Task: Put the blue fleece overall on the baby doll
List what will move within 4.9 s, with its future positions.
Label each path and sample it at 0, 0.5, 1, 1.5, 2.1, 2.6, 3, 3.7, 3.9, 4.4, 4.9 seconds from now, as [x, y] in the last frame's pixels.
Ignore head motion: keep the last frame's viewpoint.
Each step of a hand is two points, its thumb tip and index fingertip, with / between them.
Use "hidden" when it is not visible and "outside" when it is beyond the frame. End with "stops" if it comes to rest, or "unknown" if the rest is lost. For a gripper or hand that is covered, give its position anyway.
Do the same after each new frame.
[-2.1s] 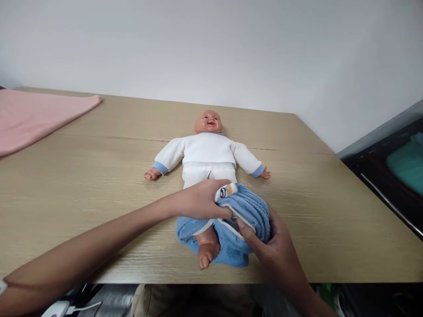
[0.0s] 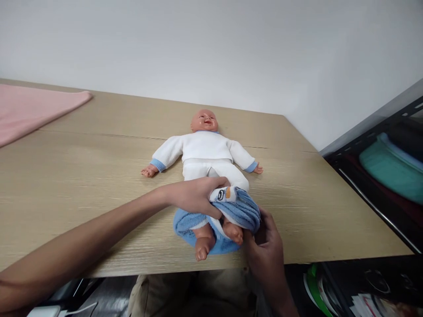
blue fleece overall: [225, 218] [224, 211] [221, 210] [214, 202] [211, 193] [210, 185] [210, 183] [210, 186] [210, 186] [208, 174] [208, 179]
left hand: [221, 216]/[228, 200] [228, 219]/[225, 210] [224, 214]/[218, 196] [189, 203]/[192, 196] [187, 180]/[187, 176] [190, 161]/[186, 164] [194, 156]/[190, 161] [188, 161]/[184, 168] [186, 158]/[183, 164] [189, 144]/[183, 153] [182, 156]/[181, 159]
right hand: [241, 218]/[246, 207] [241, 217]/[237, 197] [241, 199]/[239, 195] [231, 181]/[231, 180] [226, 166]/[227, 168] [224, 160]/[225, 163] [223, 152]/[224, 158] [226, 160]/[224, 164] [226, 162]/[230, 168] [224, 147]/[227, 153] [228, 155]/[225, 155]

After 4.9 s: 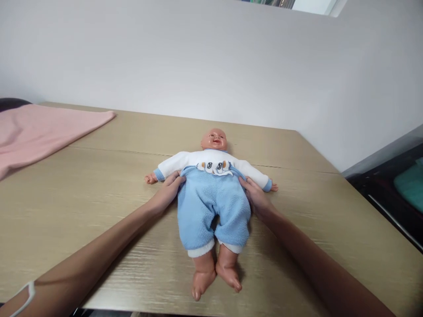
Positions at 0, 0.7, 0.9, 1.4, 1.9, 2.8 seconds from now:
blue fleece overall: [213, 201] [212, 206] stops
left hand: [188, 176]/[188, 178] [189, 176]/[189, 177] [184, 168]/[185, 172] [193, 173]/[189, 179] [183, 163]/[182, 169] [176, 165]/[180, 166]
right hand: [236, 176]/[233, 175] [240, 174]/[233, 174] [243, 173]/[234, 173] [233, 176]/[235, 176] [234, 172]/[237, 173] [170, 167]/[168, 172]

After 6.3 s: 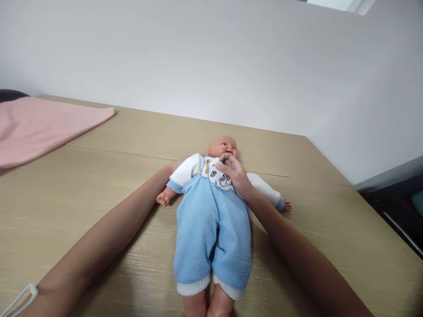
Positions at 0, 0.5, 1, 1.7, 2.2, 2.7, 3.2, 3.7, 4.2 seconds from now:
right hand: [215, 164]/[222, 161] [217, 162]/[226, 155] [223, 170]/[224, 165] [228, 170]/[233, 169] [229, 175]/[244, 179] [256, 185]/[258, 177] [279, 201]/[287, 188] [257, 182]/[267, 170] [258, 192]/[257, 186]

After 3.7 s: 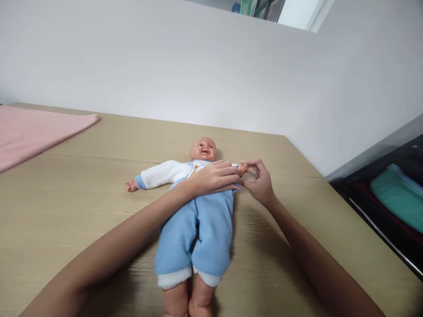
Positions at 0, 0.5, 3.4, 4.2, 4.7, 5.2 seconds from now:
left hand: [241, 189]/[240, 184] [241, 184]/[236, 180] [219, 162]/[222, 161] [218, 161]/[218, 160] [177, 180]/[175, 182] [173, 182]/[170, 184]
right hand: [234, 178]/[244, 166] [234, 186]/[234, 181] unknown

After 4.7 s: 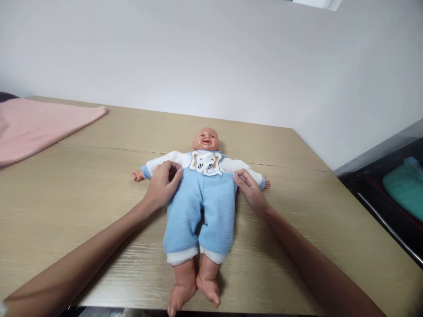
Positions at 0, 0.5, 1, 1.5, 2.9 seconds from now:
left hand: [182, 169]/[181, 171] [178, 171]/[175, 173] [177, 172]/[176, 171] [179, 170]/[176, 170] [237, 180]/[241, 160]
right hand: [233, 175]/[236, 180] [230, 179]/[236, 171] [234, 177]/[238, 173] [240, 176]/[238, 175] [251, 177]/[259, 166]

